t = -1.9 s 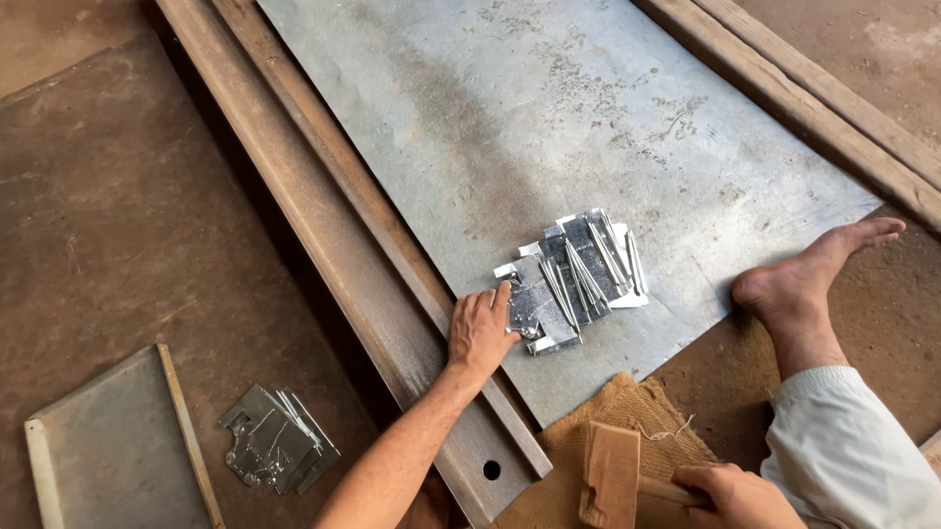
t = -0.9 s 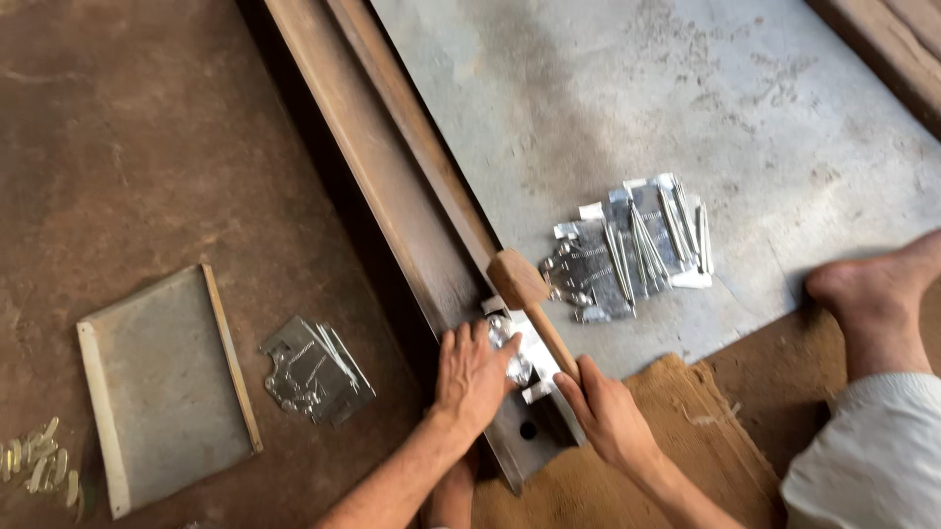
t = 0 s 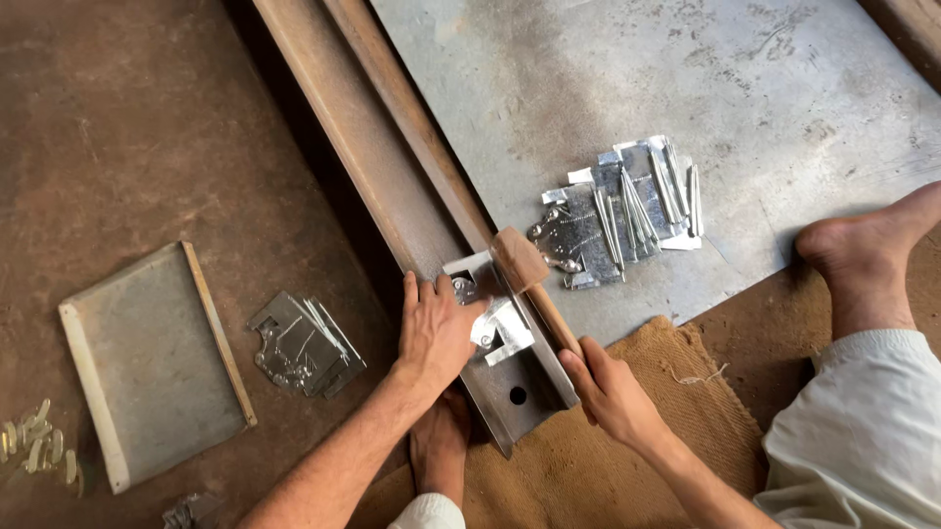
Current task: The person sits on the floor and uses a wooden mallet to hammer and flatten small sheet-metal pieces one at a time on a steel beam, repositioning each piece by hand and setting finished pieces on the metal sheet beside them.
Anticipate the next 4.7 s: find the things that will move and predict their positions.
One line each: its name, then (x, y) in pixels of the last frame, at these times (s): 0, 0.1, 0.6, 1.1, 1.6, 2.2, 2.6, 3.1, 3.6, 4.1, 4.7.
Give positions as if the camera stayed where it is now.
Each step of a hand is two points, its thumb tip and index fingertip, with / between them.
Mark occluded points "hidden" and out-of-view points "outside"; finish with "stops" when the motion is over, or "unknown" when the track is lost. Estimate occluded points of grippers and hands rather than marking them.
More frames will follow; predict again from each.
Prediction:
wooden mallet: (526, 272) (527, 273) (555, 288) (548, 271) (553, 237) (571, 300) (555, 246) (553, 240) (563, 282) (533, 237) (596, 272)
notched shiny metal plate: (490, 309) (480, 304) (480, 288) (489, 289) (489, 287) (494, 290) (491, 286) (492, 290) (492, 288) (496, 291) (438, 295)
left hand: (469, 339)/(481, 295) (464, 332)/(479, 295) (470, 327)/(478, 281) (477, 329)/(486, 279) (478, 329)/(488, 280) (471, 302)/(492, 272) (477, 326)/(492, 279) (476, 328)/(492, 278) (469, 326)/(493, 279) (470, 306)/(494, 274) (429, 286)/(415, 296)
right hand: (563, 356)/(574, 380) (564, 347)/(571, 375) (581, 364)/(586, 390) (578, 355)/(586, 380) (580, 332)/(572, 345) (598, 381)/(608, 400) (590, 345)/(573, 361) (584, 347)/(571, 362) (596, 385)/(592, 410) (567, 337)/(570, 369) (620, 371)/(609, 393)

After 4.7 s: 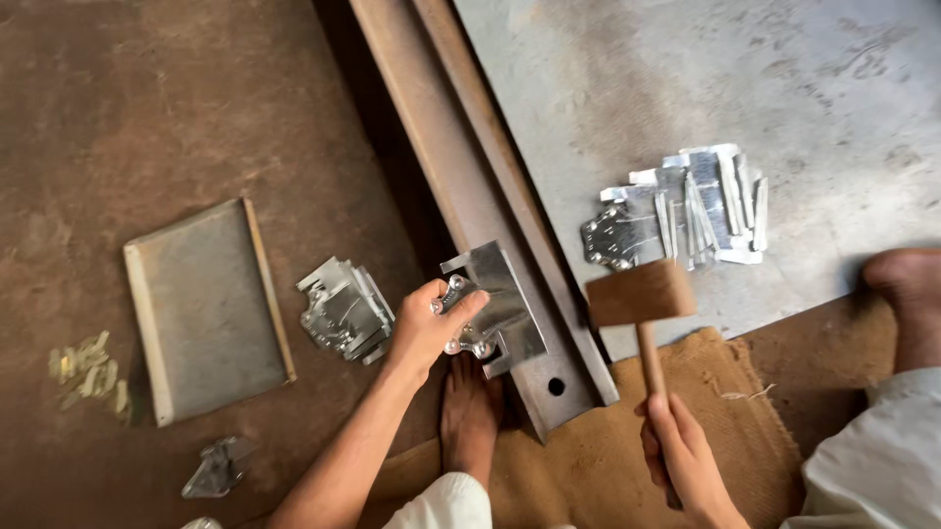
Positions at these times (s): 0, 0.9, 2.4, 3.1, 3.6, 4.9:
wooden mallet: (641, 301) (566, 301) (645, 305) (589, 259) (589, 276) (600, 277)
notched shiny metal plate: (490, 309) (431, 303) (339, 311) stops
notched shiny metal plate: (628, 232) (628, 232) (553, 313) (559, 316) (541, 307) (538, 311)
left hand: (483, 300)/(466, 307) (402, 311)/(403, 302) (527, 349)/(545, 307) (538, 346)/(556, 306) (519, 340)/(535, 298) (511, 339)/(537, 303)
right hand: (656, 401)/(642, 421) (599, 394)/(596, 419) (652, 412)/(656, 420) (607, 343)/(611, 372) (628, 367)/(626, 391) (623, 368)/(616, 393)

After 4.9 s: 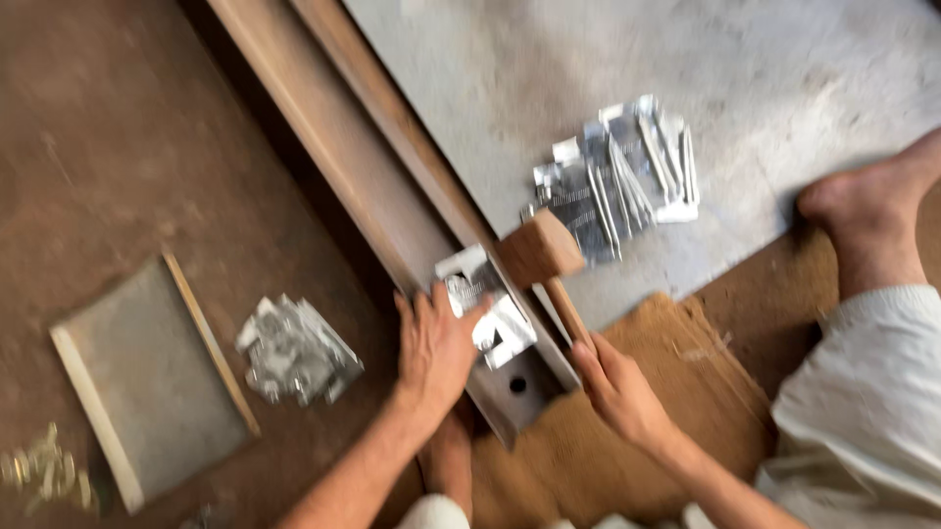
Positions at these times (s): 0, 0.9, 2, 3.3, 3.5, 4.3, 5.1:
wooden mallet: (543, 259) (596, 295) (531, 264) (524, 259) (570, 291) (491, 288) hidden
notched shiny metal plate: (487, 306) (485, 304) (487, 308) (485, 307) (469, 308) (404, 351) (267, 366)
left hand: (466, 339)/(485, 298) (470, 339)/(485, 298) (469, 320)/(488, 296) (478, 310)/(484, 297) (476, 315)/(442, 281) (407, 335)/(398, 336) (300, 380)/(292, 354)
right hand: (580, 347)/(579, 372) (604, 381)/(602, 405) (570, 353)/(575, 377) (575, 354)/(580, 376) (593, 386)/(598, 401) (529, 376)/(542, 394) unknown

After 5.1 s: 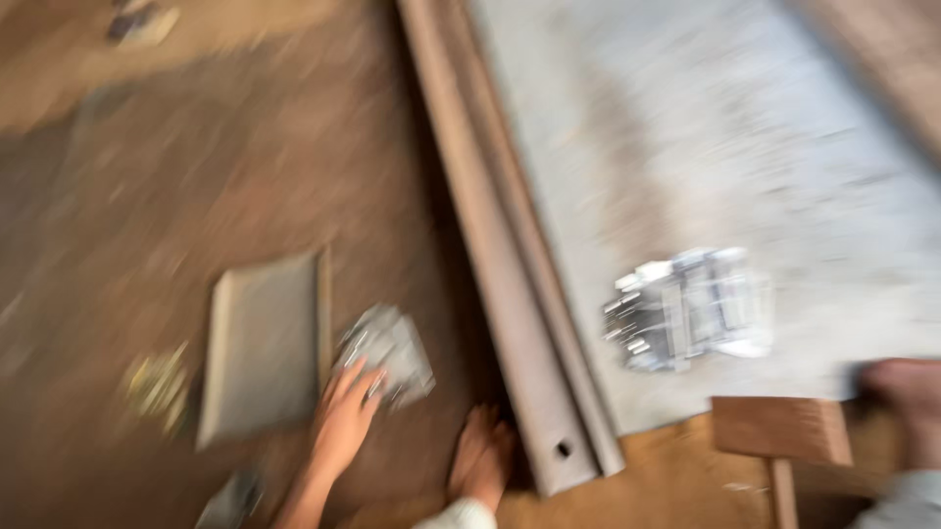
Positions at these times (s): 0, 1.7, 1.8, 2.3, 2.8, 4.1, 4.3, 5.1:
wooden mallet: hidden hidden (727, 409) (668, 495) (680, 501) (586, 315) (594, 320) (622, 355)
notched shiny metal plate: (647, 319) (647, 319) (647, 319) (647, 319) (655, 326) (576, 372) (574, 370) (552, 362)
left hand: (374, 394)/(377, 369) (362, 250)/(348, 210) (506, 384)/(511, 352) (615, 356)/(628, 304) (628, 350)/(642, 285) (556, 388)/(569, 363) (556, 393)/(568, 366) (532, 371)/(550, 361)

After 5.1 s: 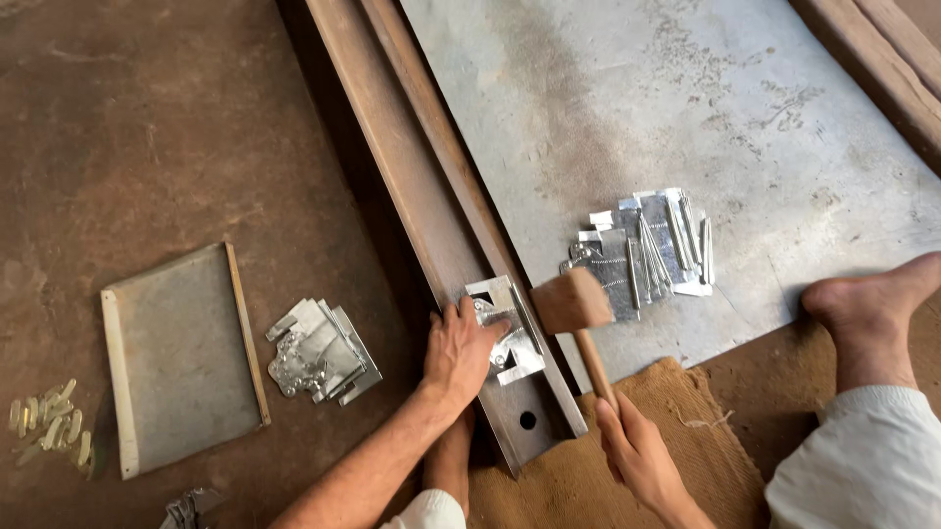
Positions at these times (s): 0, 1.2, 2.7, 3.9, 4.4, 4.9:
wooden mallet: (575, 310) (562, 291) (596, 306) (550, 289) (571, 345) (548, 301)
right hand: (601, 405)/(597, 426) (595, 374)/(589, 404) (596, 396)/(590, 423) (578, 385)/(574, 409) (602, 447)/(605, 470) (586, 397)/(587, 418)

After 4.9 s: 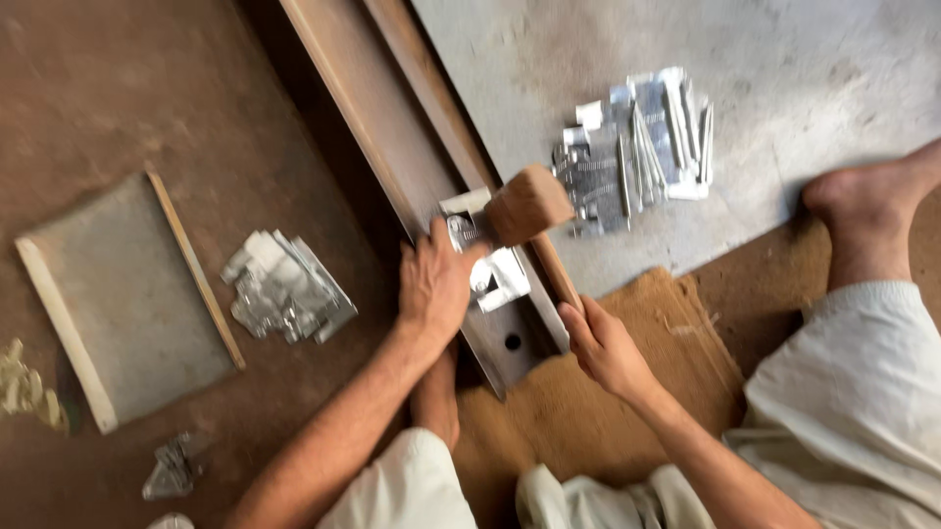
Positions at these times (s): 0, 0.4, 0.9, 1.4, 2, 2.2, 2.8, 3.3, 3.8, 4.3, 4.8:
wooden mallet: (531, 216) (580, 251) (567, 225) (591, 210) (525, 242) (520, 252) (739, 295) (719, 296) (598, 277) (606, 233) (593, 210)
notched shiny metal plate: (485, 251) (485, 254) (410, 281) (415, 286) (421, 300) (419, 299) (270, 282) stops
notched shiny metal plate: (593, 179) (593, 179) (593, 179) (593, 179) (593, 179) (593, 179) (593, 179) (588, 185) (526, 247) (496, 263) (509, 253)
notched shiny metal plate: hidden hidden hidden hidden hidden hidden hidden hidden (548, 205) (557, 240) (645, 240)
left hand: (474, 255)/(471, 242) (478, 268)/(485, 256) (411, 274)/(384, 289) (401, 288)/(387, 297) (419, 294)/(402, 291) (398, 290)/(393, 285) (390, 231)/(391, 210) (559, 210)/(562, 155) (509, 292)/(513, 245) (479, 295)/(477, 249) (494, 299)/(499, 255)
right hand: (573, 315)/(574, 335) (602, 347)/(601, 373) (561, 332)/(563, 359) (594, 308)/(581, 342) (561, 334)/(552, 362) (563, 341)/(559, 370) (700, 389)/(699, 406) (676, 388)/(681, 404) (613, 368)/(633, 381) (606, 334)/(619, 348) (597, 328)/(604, 342)

